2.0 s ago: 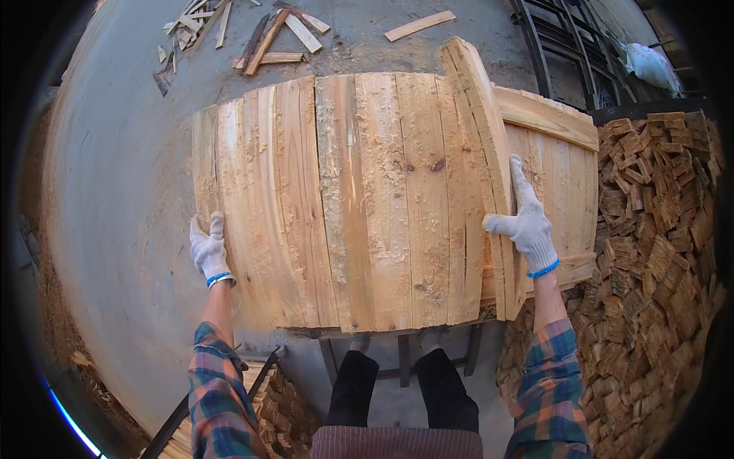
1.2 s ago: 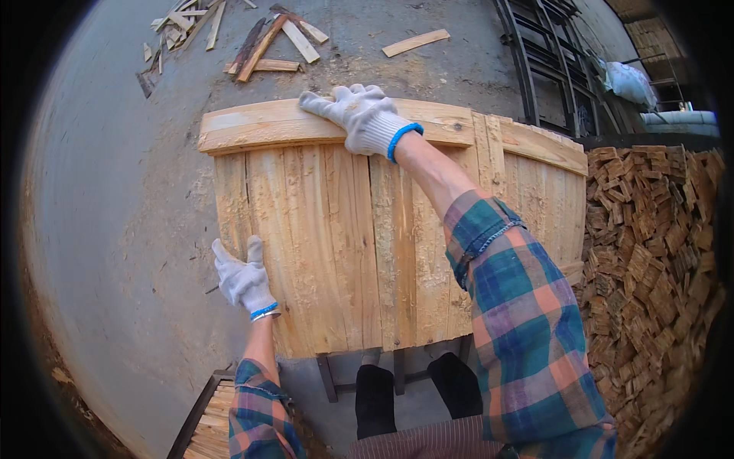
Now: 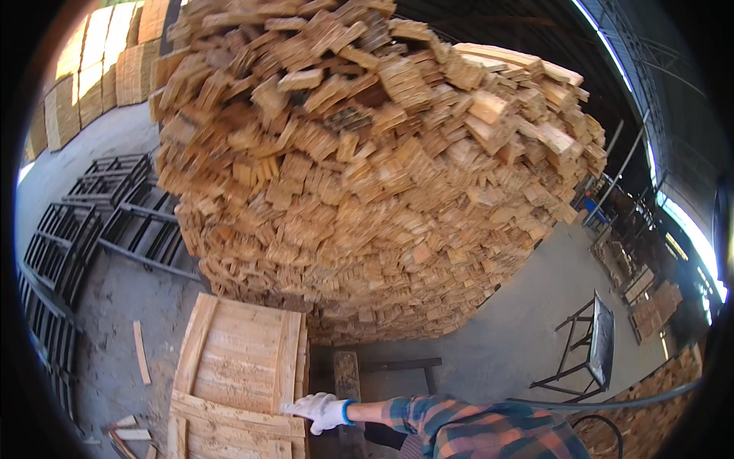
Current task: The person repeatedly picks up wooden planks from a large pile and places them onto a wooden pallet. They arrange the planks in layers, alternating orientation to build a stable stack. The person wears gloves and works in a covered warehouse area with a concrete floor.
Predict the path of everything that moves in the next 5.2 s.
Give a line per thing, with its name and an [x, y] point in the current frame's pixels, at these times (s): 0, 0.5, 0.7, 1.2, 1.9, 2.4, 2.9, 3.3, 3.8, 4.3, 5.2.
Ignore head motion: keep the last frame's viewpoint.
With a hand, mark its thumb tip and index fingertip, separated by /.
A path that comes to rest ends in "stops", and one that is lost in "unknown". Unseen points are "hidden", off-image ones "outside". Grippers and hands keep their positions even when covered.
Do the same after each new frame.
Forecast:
bundle of sawdust-covered planks: hidden [456, 65] [456, 65] [456, 65] [456, 54] [467, 64] [484, 71] [471, 93] [480, 137] [448, 291] [370, 383]
left hand: outside [298, 181]/[261, 142] [413, 106]/[404, 58] [449, 83]/[463, 45] [474, 41]/[451, 24] [490, 66]/[464, 37] [506, 94]/[481, 55] [469, 89]/[440, 89] [493, 159]/[452, 147] [465, 348]/[422, 339] [364, 391]/[376, 395]
right hand: [320, 430]/[283, 406] [517, 182]/[540, 142] [539, 123]/[566, 100] [478, 87]/[493, 63] [468, 36]/[477, 45] [483, 59]/[480, 64] [507, 105]/[507, 100] [505, 111]/[502, 108] [518, 183]/[494, 178] [490, 342]/[470, 337] [380, 366]/[379, 380]

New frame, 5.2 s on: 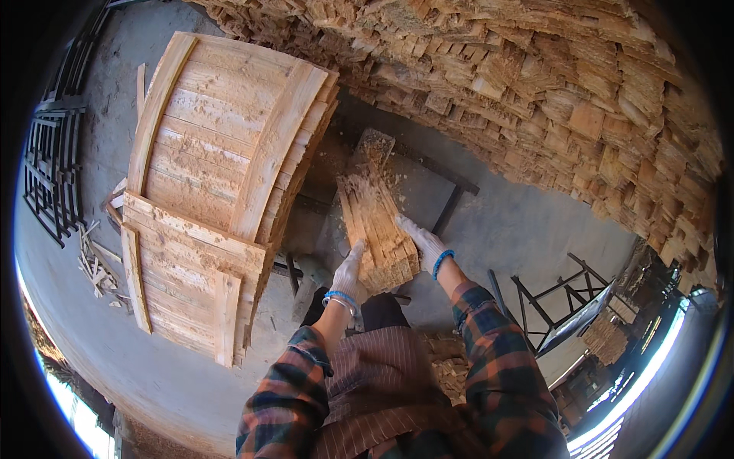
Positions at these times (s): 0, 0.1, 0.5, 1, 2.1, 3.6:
bundle of sawdust-covered planks: [376, 229] [375, 232] [372, 231] [380, 270] [190, 149] [182, 129]
left hand: [360, 242]/[374, 245] [361, 249]/[374, 253] [353, 246]/[362, 251] [378, 315]/[361, 285] [238, 207]/[232, 202] [200, 220]/[180, 238]
right hand: [402, 219]/[391, 226] [403, 225]/[391, 231] [405, 225]/[389, 232] [412, 286]/[398, 279] [212, 125]/[227, 100] [224, 143]/[214, 88]

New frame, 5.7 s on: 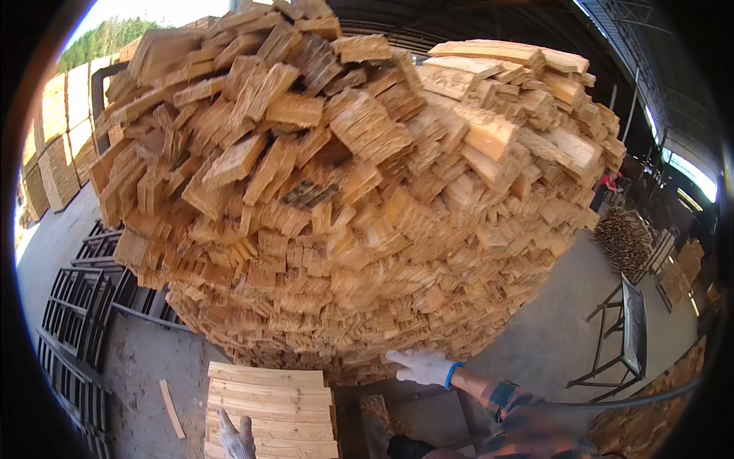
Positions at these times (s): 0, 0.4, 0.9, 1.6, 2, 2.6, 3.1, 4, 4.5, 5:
rough wooden plank: [279, 41] [279, 41] [279, 41] [335, 41] [335, 46] [349, 41] [337, 57] [282, 189] [199, 384] outside
wooden plank: hidden [364, 49] [364, 49] [366, 35] [375, 35] [391, 33] [376, 53] [303, 195] [209, 382] [191, 452]
thin wooden plank: [361, 48] [361, 48] [361, 48] [361, 48] [392, 46] [383, 51] [384, 68] [317, 201] [227, 371] [212, 447]
left hand: [247, 421]/[221, 412] [342, 222]/[303, 151] [383, 66]/[371, 4] [370, 37]/[333, 29] [375, 36]/[339, 23] [408, 44]/[363, 10] [375, 99]/[335, 37] [292, 406]/[241, 348] [263, 431]/[212, 410] outside
right hand: [395, 376]/[385, 354] [536, 213]/[545, 164] [496, 112]/[497, 64] [444, 50]/[446, 66] [393, 39]/[412, 60] [387, 61]/[361, 73] [361, 119]/[342, 114] [303, 263]/[289, 215] [262, 434]/[248, 411] outside

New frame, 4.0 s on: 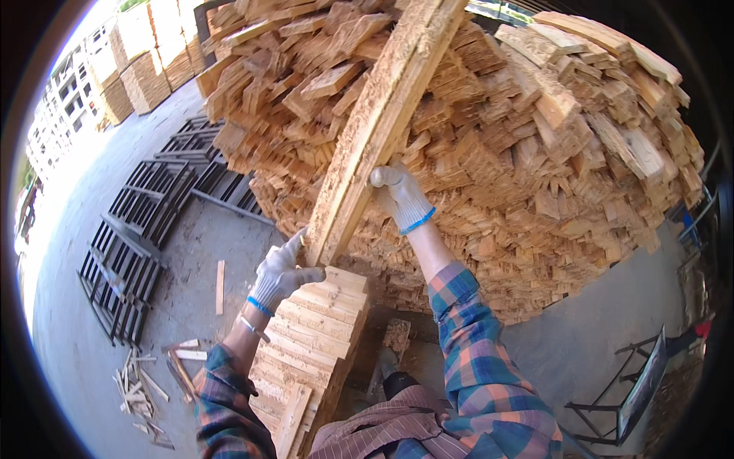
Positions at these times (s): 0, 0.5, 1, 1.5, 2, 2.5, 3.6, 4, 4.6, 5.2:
rough wooden plank: [367, 120] [261, 260] [222, 321] [259, 389] [372, 347] [366, 346] [259, 302] [251, 300] stops
wooden plank: [380, 127] [273, 258] [231, 316] [266, 387] [385, 350] [375, 351] [260, 296] [284, 313] [327, 316] [335, 332]
thin wooden plank: [392, 134] [284, 255] [245, 315] [252, 392] [249, 400] [248, 401] [247, 400] [244, 397] [412, 324] [384, 307]
left hand: [326, 272]/[307, 225] [298, 303]/[265, 279] [276, 341]/[260, 344] [268, 396]/[251, 399] [269, 406]/[247, 408] [267, 410]/[246, 410] [279, 415]/[255, 414] [272, 414]/[250, 415] [330, 347]/[308, 330] [335, 347]/[312, 335]
right hand: [364, 170]/[366, 139] [295, 310]/[293, 290] [271, 340]/[269, 338] [258, 397]/[265, 378] [367, 353]/[370, 343] [364, 349]/[364, 346] [259, 295]/[242, 298] [276, 310]/[259, 308] [410, 346]/[420, 313] [392, 333]/[390, 300]

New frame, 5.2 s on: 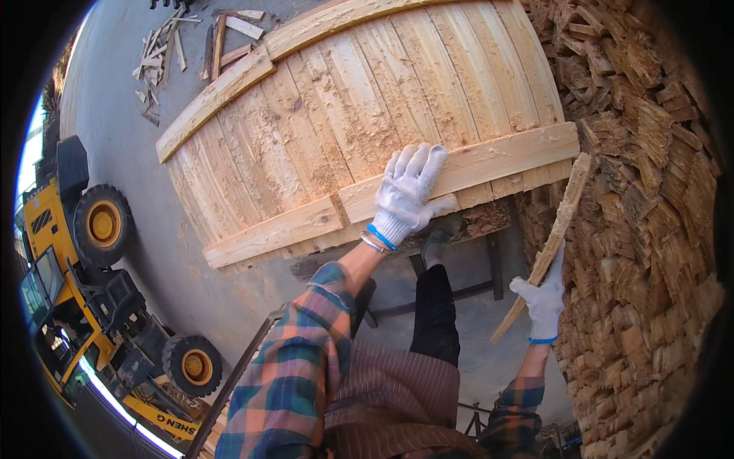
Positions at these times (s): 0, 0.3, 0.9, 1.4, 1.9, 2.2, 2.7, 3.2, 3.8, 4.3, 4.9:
wooden plank: [459, 169] [479, 163] stops
thin wooden plank: [550, 247] [489, 195] [198, 204] [191, 188] hidden hidden hidden hidden hidden hidden hidden
left hand: [443, 205]/[434, 153] [303, 231]/[263, 204] [209, 229]/[191, 219] [213, 216]/[187, 215] [198, 192]/[173, 179] [254, 114]/outside unknown
right hand: [516, 283]/[560, 242] [455, 231]/[498, 172] [327, 231]/[294, 214] [306, 221]/[290, 211] [319, 228]/[305, 193] [540, 381]/[612, 355] unknown

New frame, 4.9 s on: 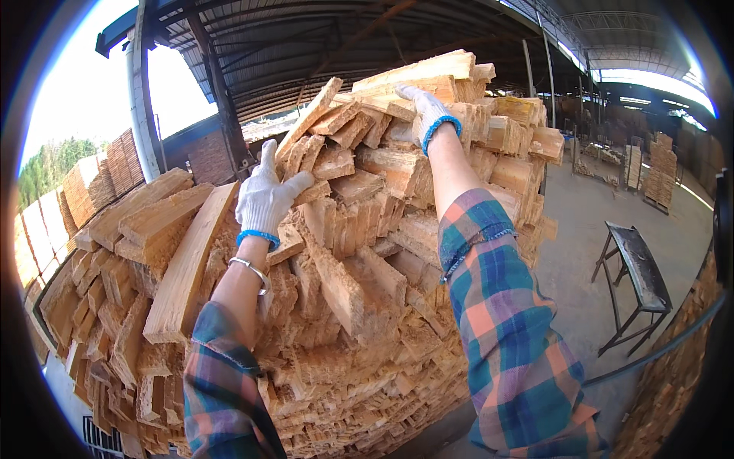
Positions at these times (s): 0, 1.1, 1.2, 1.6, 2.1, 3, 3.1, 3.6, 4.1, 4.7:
bundle of wooden planks: [333, 140] [293, 161] [289, 162] [294, 163] [283, 165] [283, 237] [263, 251] [286, 253] [290, 341] [345, 447]
left hand: [311, 176]/[269, 146] [268, 160]/[251, 167] [268, 169]/[251, 162] [257, 165]/[261, 165] [247, 190]/[246, 185] [202, 212]/[225, 211] [204, 222]/[209, 198] [192, 242]/[231, 234] [218, 314]/[253, 298] [296, 418]/[313, 403]
right hand: [402, 87]/[398, 91] [328, 103]/[333, 110] [314, 104]/[320, 112] [312, 118]/[324, 110] [303, 126]/[330, 116] [374, 143]/[381, 152] [353, 140]/[367, 157] [332, 158]/[320, 175] [319, 249]/[350, 188] [431, 389]/[398, 356]

